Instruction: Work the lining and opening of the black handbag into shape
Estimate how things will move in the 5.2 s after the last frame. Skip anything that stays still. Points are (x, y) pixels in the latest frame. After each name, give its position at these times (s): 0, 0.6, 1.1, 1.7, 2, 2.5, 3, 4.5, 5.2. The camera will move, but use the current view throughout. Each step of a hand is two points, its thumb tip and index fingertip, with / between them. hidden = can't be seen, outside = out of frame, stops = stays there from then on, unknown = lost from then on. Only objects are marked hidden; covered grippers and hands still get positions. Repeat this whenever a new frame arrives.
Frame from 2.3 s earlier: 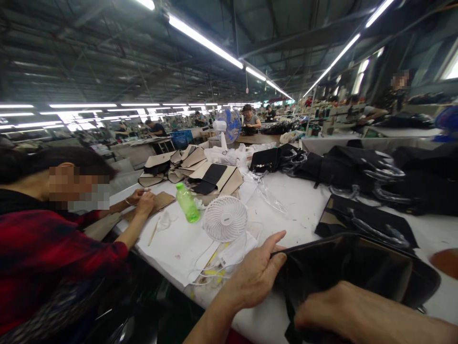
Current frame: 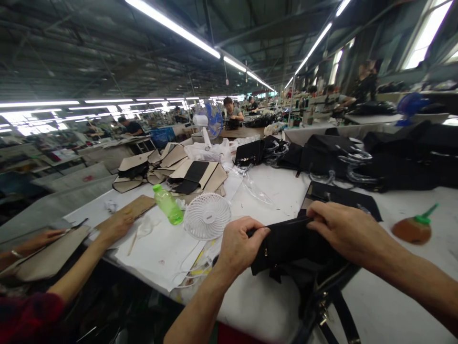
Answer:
black handbag with gold hardware: (311, 263) (312, 267) (307, 264) (308, 267) (305, 265) (305, 271) (305, 272) (302, 238) (305, 249)
left hand: (265, 229)/(267, 235) (267, 231)/(266, 237) (293, 228)/(291, 236) (294, 233)/(306, 237) (314, 221)/(307, 226) (308, 222)/(315, 221) (310, 223)/(321, 223) (273, 206)/(268, 204) (290, 204)/(298, 198)
right hand: (311, 221)/(310, 220) (314, 215)/(309, 217) (326, 219)/(319, 214) (324, 215)/(318, 218) (325, 214)/(317, 217) (329, 214)/(324, 214) (330, 217)/(328, 217) (338, 246)/(340, 229) (333, 237)/(333, 231)

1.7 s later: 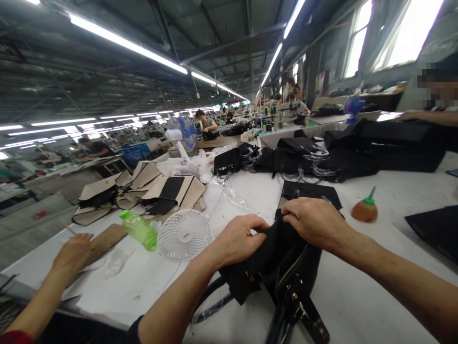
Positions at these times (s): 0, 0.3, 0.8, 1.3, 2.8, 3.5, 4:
black handbag with gold hardware: (279, 268) (277, 265) (278, 272) (278, 272) (274, 239) (278, 250) (279, 253)
left hand: (263, 237)/(275, 238) (280, 222)/(276, 227) (275, 224)/(282, 221) (277, 225)/(287, 222) (246, 213)/(242, 212) (262, 209)/(267, 201) (273, 209)/(271, 208)
right hand: (289, 214)/(285, 218) (289, 214)/(284, 216) (292, 213)/(289, 213) (294, 215)/(292, 215) (303, 241)/(304, 224) (299, 233)/(299, 227) (300, 223)/(301, 220)

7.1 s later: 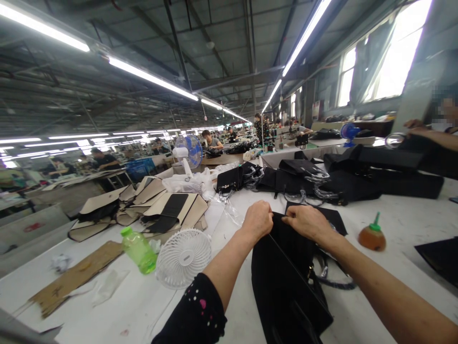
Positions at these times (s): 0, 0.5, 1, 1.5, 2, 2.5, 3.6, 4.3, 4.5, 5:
black handbag with gold hardware: (288, 280) (283, 269) (285, 270) (290, 271) (286, 271) (286, 271) (288, 273) (274, 263) (282, 247) (293, 273)
left hand: (270, 213)/(271, 216) (253, 227)/(254, 213) (264, 223)/(260, 217) (252, 243)/(262, 215) (250, 241)/(266, 219) (268, 234)/(266, 221) (269, 219)/(264, 222) (263, 217)/(260, 220) (263, 217)/(259, 220) (252, 238)/(254, 227)
right hand: (283, 218)/(288, 222) (284, 220)/(289, 228) (283, 220)/(288, 227) (294, 225)/(299, 233) (291, 226)/(299, 234) (290, 227)/(297, 235) (290, 224)/(301, 232) (272, 217)/(274, 219) (269, 217)/(267, 216) (281, 227)/(277, 231)

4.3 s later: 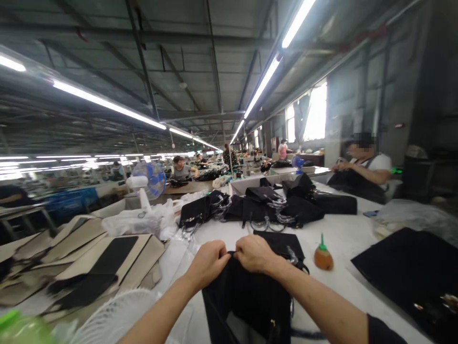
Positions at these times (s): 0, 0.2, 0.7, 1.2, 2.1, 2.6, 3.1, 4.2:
black handbag with gold hardware: (247, 304) (254, 281) (265, 314) (264, 317) (267, 319) (267, 320) (267, 316) (264, 323)
left hand: (234, 248)/(230, 253) (234, 249)/(230, 253) (221, 278)/(225, 262) (231, 268)/(226, 262) (233, 268)/(228, 265) (232, 270)/(229, 265) (234, 262)/(229, 266) (221, 271)/(220, 269)
right hand: (243, 248)/(246, 249) (240, 248)/(238, 246) (252, 258)/(249, 263) (250, 253)/(243, 255) (241, 256)/(239, 258) (242, 256)/(241, 258) (244, 255)/(239, 249) (237, 254)/(233, 254)

